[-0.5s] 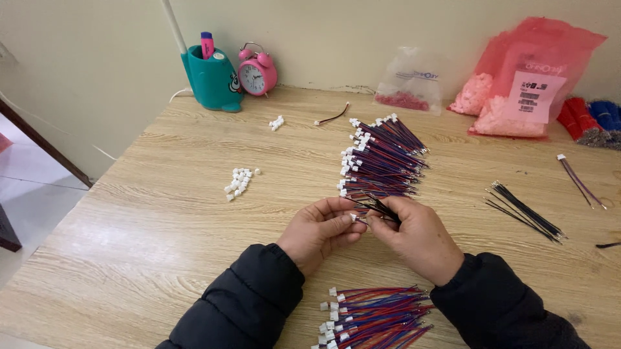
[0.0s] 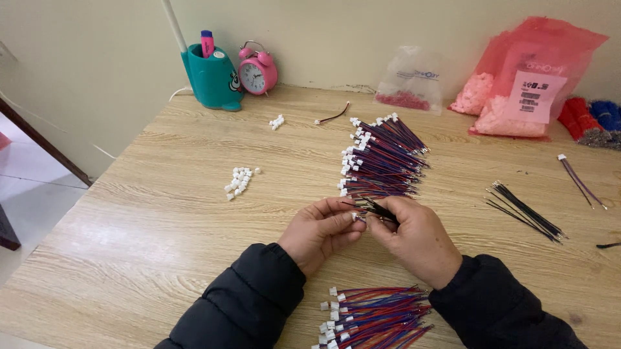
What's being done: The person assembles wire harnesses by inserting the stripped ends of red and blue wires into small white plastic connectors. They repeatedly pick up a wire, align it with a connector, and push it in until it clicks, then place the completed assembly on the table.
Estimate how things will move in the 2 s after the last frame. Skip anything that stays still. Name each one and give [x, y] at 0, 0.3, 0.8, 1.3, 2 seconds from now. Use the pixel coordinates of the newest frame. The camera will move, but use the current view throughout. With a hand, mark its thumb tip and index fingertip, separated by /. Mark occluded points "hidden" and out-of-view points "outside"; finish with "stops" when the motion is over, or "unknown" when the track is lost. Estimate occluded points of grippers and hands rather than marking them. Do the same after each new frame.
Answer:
bunch of black wires: [379, 209] [381, 210] [378, 214] [424, 175] [433, 214]
wire harness with white connector: [363, 219] [364, 219] [364, 221] [370, 207] [363, 203]
left hand: [353, 216]/[355, 204] [354, 217]/[355, 207] [357, 218]/[357, 207] [340, 208]/[341, 201] outside/[382, 313]
right hand: [369, 220]/[371, 217] [366, 218]/[370, 214] [364, 220]/[366, 218] [416, 169]/[414, 177] [423, 210]/[417, 211]

